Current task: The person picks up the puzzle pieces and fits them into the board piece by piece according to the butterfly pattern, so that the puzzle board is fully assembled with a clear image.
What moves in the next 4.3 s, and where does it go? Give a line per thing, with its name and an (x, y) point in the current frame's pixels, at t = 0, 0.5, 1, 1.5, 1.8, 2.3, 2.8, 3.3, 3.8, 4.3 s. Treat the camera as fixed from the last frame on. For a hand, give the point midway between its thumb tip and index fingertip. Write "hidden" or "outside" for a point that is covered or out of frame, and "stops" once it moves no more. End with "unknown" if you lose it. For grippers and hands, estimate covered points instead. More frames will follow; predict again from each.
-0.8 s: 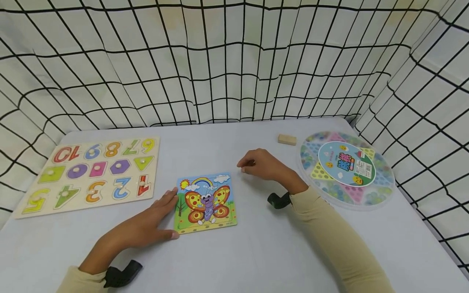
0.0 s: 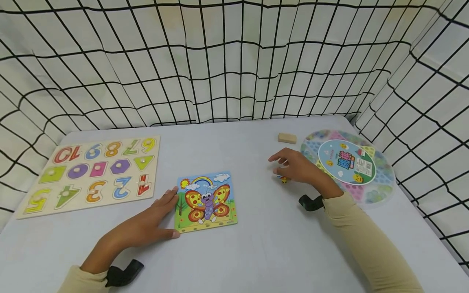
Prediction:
blue jigsaw piece with cloud and butterfly wing print: (284, 177) (284, 177) (282, 173) (284, 173) (282, 174) (279, 174) (268, 171) (246, 176) (230, 176) (221, 178)
right hand: (263, 167) (270, 168) (271, 170) (271, 173) (271, 172) (268, 169) (256, 166) (236, 170) (219, 172) (210, 177)

